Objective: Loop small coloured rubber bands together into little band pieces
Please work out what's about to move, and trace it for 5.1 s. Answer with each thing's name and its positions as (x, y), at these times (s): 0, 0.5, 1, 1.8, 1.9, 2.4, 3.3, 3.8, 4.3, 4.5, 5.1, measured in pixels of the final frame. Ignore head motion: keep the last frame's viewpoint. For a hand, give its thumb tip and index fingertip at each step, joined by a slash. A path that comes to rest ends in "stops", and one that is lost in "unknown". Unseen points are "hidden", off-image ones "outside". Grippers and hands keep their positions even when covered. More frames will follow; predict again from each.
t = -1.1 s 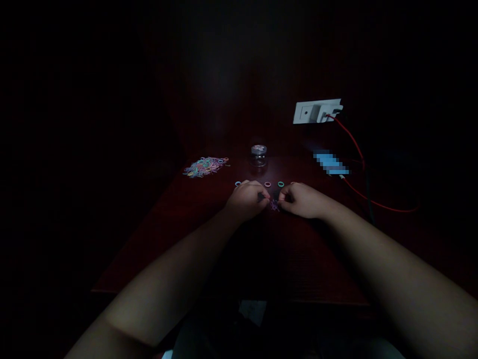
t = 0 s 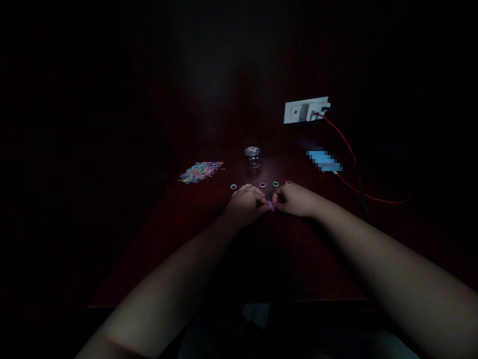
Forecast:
small pink band: hidden hidden hidden hidden hidden hidden (214, 174) (260, 183) (267, 187) stops
left hand: (269, 207)/(268, 206) (266, 206)/(265, 206) (261, 198)/(262, 200) (211, 184)/(205, 180) (211, 183)/(206, 179) (212, 183)/(206, 180) (215, 175)/(215, 172) (256, 182)/(251, 180) (264, 189)/(262, 186) (265, 190)/(264, 187) (263, 190)/(266, 190)
right hand: (276, 207)/(275, 207) (280, 205)/(276, 207) (278, 203)/(276, 205) (275, 200)/(276, 204) (275, 200)/(277, 204) (275, 199)/(276, 203) (274, 199)/(274, 203) (271, 191)/(268, 184) (272, 188)/(270, 190) (275, 187)/(273, 189) (272, 190)/(272, 193)

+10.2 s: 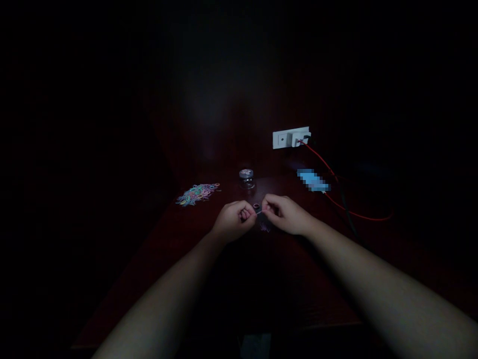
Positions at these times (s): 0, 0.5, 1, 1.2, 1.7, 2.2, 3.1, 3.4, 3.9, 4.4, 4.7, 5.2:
small pink band: (259, 212) (287, 213) (287, 218) (287, 216) (287, 221) (288, 222) (288, 222) hidden hidden hidden hidden hidden
left hand: (254, 217)/(253, 218) (256, 219)/(255, 221) (257, 220)/(255, 222) (256, 221)/(254, 223) (257, 221)/(255, 223) (257, 221)/(255, 222) (254, 218)/(253, 220) (253, 215)/(251, 218) (256, 225)/(256, 227) (260, 232)/(262, 233) stops
right hand: (265, 215)/(265, 215) (292, 211)/(293, 211) (294, 219)/(294, 218) (295, 219)/(296, 218) (295, 225)/(297, 223) (290, 215)/(289, 213) (283, 212)/(288, 216) (282, 225)/(286, 220) (286, 213)/(287, 215) (288, 218)/(286, 217) (286, 221)/(286, 219) (287, 216)/(288, 217)

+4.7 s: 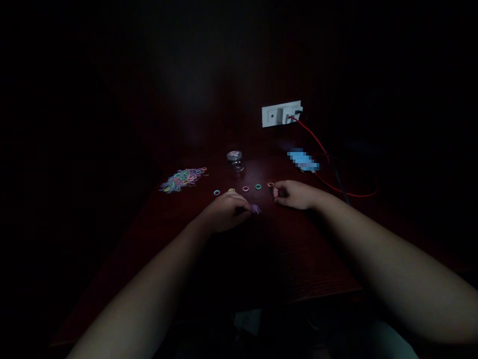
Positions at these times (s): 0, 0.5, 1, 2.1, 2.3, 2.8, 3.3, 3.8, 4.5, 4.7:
small green band: hidden hidden hidden hidden hidden hidden (190, 187) (245, 188) stops
left hand: (250, 214)/(253, 215) (249, 214)/(252, 215) (244, 207)/(244, 208) (201, 192)/(192, 188) (200, 190)/(195, 187) (196, 190)/(188, 186) (191, 186)/(190, 185) (237, 191)/(239, 189) (241, 193)/(243, 185) (241, 192)/(243, 189)
right hand: (276, 203)/(277, 200) (277, 197)/(278, 198) (284, 196)/(279, 196) (282, 194)/(279, 196) (282, 195)/(278, 195) (282, 193)/(278, 195) (281, 193)/(278, 195) (254, 195)/(249, 187) (247, 193)/(244, 194) (248, 193)/(245, 194)

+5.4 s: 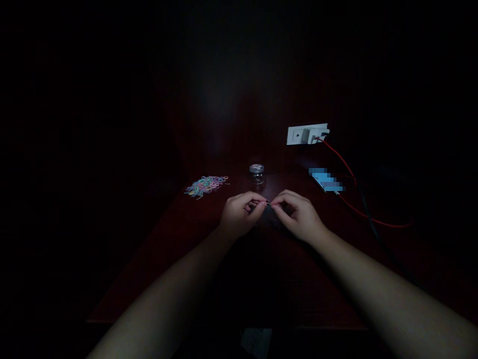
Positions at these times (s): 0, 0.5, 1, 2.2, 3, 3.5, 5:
small green band: (269, 203) (269, 204) (269, 204) (270, 205) (270, 205) (270, 205) (267, 213)
left hand: (264, 203)/(266, 202) (253, 217)/(260, 215) (257, 223)/(259, 219) (255, 219)/(253, 221) (257, 224)/(260, 221) (256, 220)/(257, 217) (259, 214)/(266, 209)
right hand: (275, 205)/(271, 207) (276, 205)/(275, 209) (276, 205)/(275, 209) (276, 205)/(276, 210) (276, 205)/(276, 210) (276, 206)/(276, 210) (272, 214)/(271, 217)

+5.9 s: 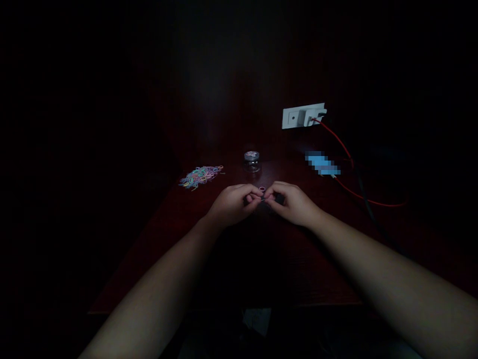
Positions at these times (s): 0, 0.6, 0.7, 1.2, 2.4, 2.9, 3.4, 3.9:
small yellow band: (261, 196) (252, 205) (252, 205) (253, 207) hidden hidden hidden hidden
left hand: (258, 201)/(262, 197) (248, 203)/(252, 201) (249, 203)/(253, 202) (251, 206)/(256, 204) (252, 210)/(256, 213) (247, 205)/(257, 203) (257, 213)/(255, 207) (254, 211)/(254, 207)

